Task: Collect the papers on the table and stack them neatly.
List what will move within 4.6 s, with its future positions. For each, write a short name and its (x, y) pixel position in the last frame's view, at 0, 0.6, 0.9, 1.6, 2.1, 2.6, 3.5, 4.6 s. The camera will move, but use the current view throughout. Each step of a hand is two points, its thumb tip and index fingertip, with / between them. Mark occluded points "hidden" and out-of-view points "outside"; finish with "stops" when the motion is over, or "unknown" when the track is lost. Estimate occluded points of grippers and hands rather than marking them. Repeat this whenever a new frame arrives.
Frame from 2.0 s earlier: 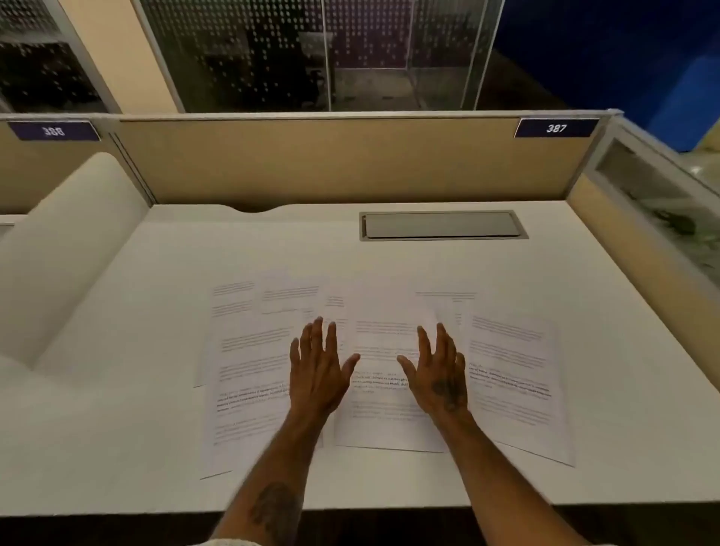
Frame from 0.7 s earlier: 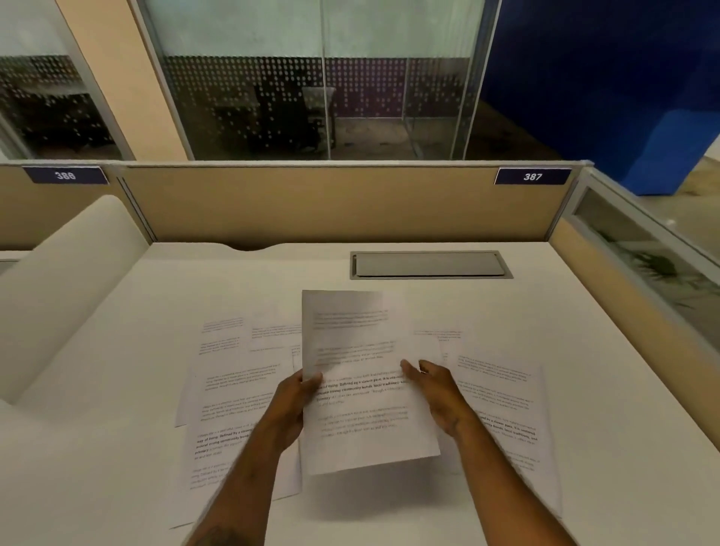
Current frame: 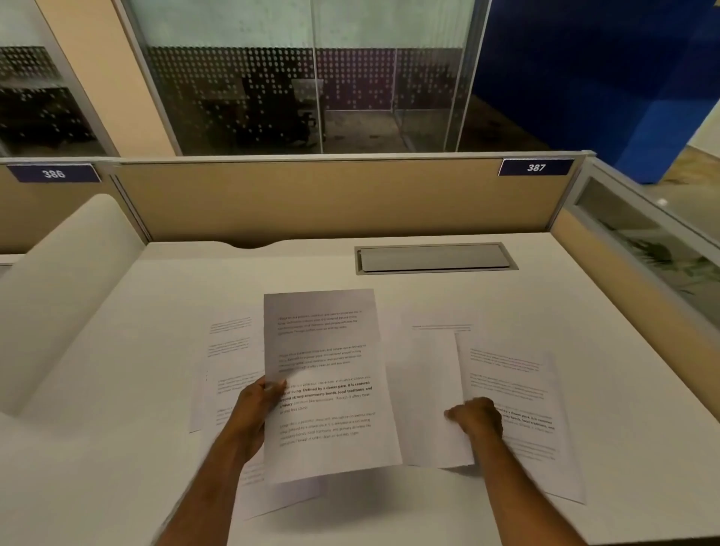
printed paper sheet: (328, 383) (353, 376) (356, 376) (354, 367) (345, 354) (294, 350) (212, 326) hidden
printed paper sheet: (428, 396) (533, 330) (539, 411) (520, 416) (560, 354) (388, 318) (281, 316) (227, 254)
printed paper sheet: (450, 328) (450, 328) (450, 328) (450, 328) (450, 328) (450, 328) (445, 370) (291, 306)
left hand: (286, 385)/(292, 380) (313, 372)/(318, 371) (319, 374)/(323, 371) (313, 366)/(317, 362) (304, 355)/(309, 349) (307, 341)/(311, 331) (250, 344)/(248, 334) (225, 321)/(227, 310)
right hand: (446, 418)/(468, 417) (571, 348)/(567, 347) (463, 448)/(472, 434) (517, 436)/(554, 444) (535, 339)/(538, 330) (405, 314)/(405, 310) (468, 382)/(499, 374) (331, 287)/(328, 284)

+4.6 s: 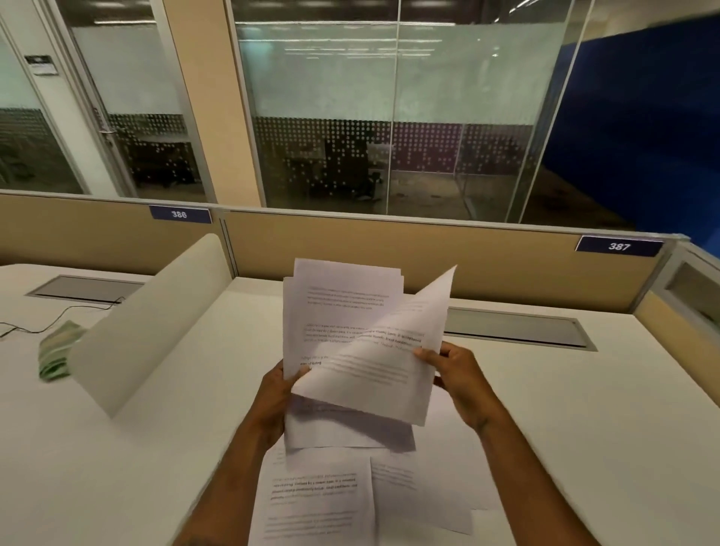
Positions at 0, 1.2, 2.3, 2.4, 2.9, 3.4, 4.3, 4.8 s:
printed paper sheet: (377, 360) (342, 369) (299, 372) (301, 373) (285, 381) (282, 377) (287, 364) (281, 355)
printed paper sheet: (456, 456) (456, 456) (496, 402) (517, 449) (476, 460) (450, 430) (429, 427) (332, 282)
printed paper sheet: (411, 478) (411, 478) (411, 478) (411, 478) (411, 478) (411, 478) (327, 402) hidden
left hand: (316, 365)/(314, 354) (298, 376)/(304, 365) (255, 388)/(259, 369) (257, 389)/(261, 370) (247, 400)/(253, 380) (242, 396)/(247, 377) (244, 380)/(248, 365) (246, 371)/(248, 352)
right hand: (416, 347)/(411, 344) (377, 368)/(391, 360) (509, 449)/(504, 433) (488, 498)/(480, 480) (495, 475)/(533, 468) (481, 445)/(488, 447) (456, 417)/(475, 411) (392, 280)/(393, 262)

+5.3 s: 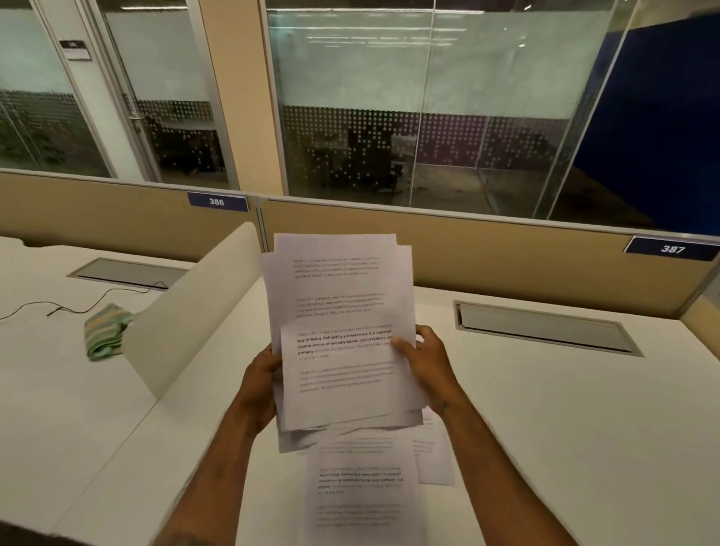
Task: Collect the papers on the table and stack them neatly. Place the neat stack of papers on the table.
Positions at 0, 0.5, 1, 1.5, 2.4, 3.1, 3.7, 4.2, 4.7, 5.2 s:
printed paper sheet: (347, 338) (309, 359) (272, 354) (277, 339) (263, 316) hidden hidden hidden hidden hidden
printed paper sheet: (362, 484) (362, 484) (363, 467) (396, 416) (369, 266) (264, 324) (238, 340) (265, 313) hidden hidden
printed paper sheet: (435, 450) (435, 450) (385, 390) hidden hidden hidden hidden hidden hidden hidden
printed paper sheet: hidden hidden (322, 337) (322, 337) (322, 337) (322, 337) (328, 372) (334, 242) (276, 271) (363, 307)
left hand: (288, 348)/(306, 342) (277, 382)/(274, 364) (240, 370)/(240, 359) (247, 355)/(248, 346) (236, 330)/(237, 321) (230, 339)/(232, 327) (206, 355)/(208, 347) (232, 326)/(235, 319) (286, 317)/(292, 313) (346, 334)/(349, 323)
right hand: (394, 336)/(402, 330) (392, 434)/(420, 427) (387, 473)/(404, 470) (425, 420)/(446, 422) (411, 276)/(411, 272) (332, 321)/(343, 317) (369, 403)/(380, 402) (418, 270)/(422, 265) (373, 319)/(380, 325) (414, 364)/(421, 347)

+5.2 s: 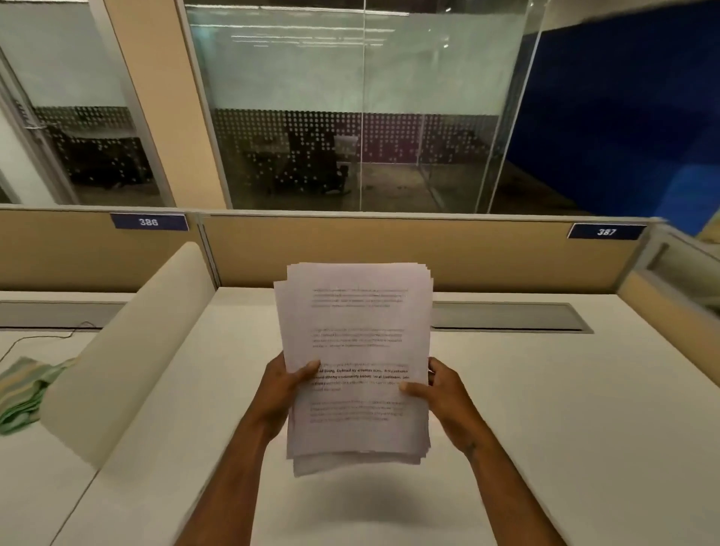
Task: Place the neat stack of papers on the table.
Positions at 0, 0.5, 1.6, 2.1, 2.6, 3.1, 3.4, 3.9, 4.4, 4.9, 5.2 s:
printed paper sheet: (358, 362) (493, 375) (516, 400) (535, 406) (516, 412) (516, 406) (493, 364) (515, 387) (507, 393) (502, 413) (501, 400)
left hand: (321, 363)/(322, 349) (448, 388)/(441, 360) (470, 391)/(465, 371) (471, 353)/(473, 373) (475, 401)/(473, 380) (474, 394)/(470, 383) (439, 363)/(429, 355) (427, 361)/(425, 361) (443, 400)/(436, 401) (443, 414)/(432, 412) (439, 373)/(433, 374)
right hand: (398, 384)/(402, 363) (513, 371)/(510, 357) (526, 383)/(522, 369) (560, 345)/(539, 372) (525, 392)/(519, 376) (528, 391)/(516, 382) (563, 408)/(538, 391) (560, 377)/(546, 370) (551, 389)/(538, 378) (545, 397)/(534, 394) (546, 383)/(537, 387)

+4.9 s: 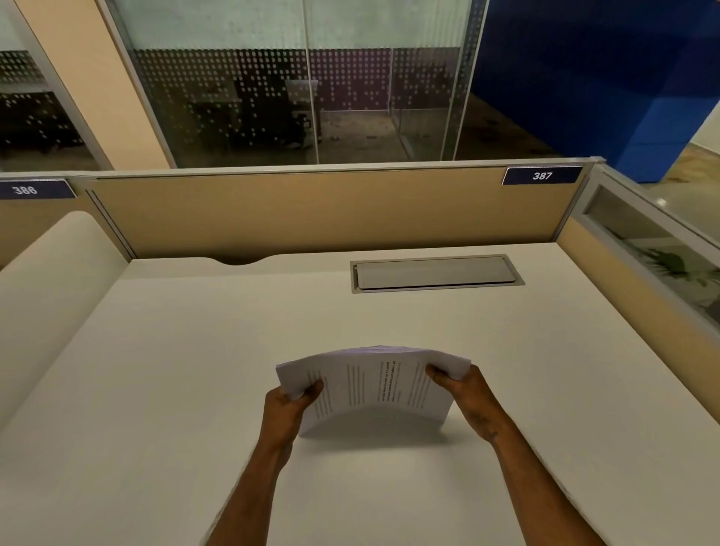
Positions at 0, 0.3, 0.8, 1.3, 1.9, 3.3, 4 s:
printed paper sheet: (375, 385) (372, 372) (363, 319) (350, 312) (320, 294) (304, 285) (307, 288)
left hand: (322, 387)/(321, 384) (320, 345)/(318, 346) (324, 337)/(298, 339) (326, 356)/(324, 351) (283, 337)/(286, 325) (266, 315)/(269, 322) (263, 320)/(267, 323)
right hand: (425, 364)/(420, 359) (432, 348)/(426, 351) (426, 328)/(422, 323) (415, 335)/(411, 326) (389, 348)/(382, 342) (341, 317)/(338, 316) (348, 322)/(346, 323)

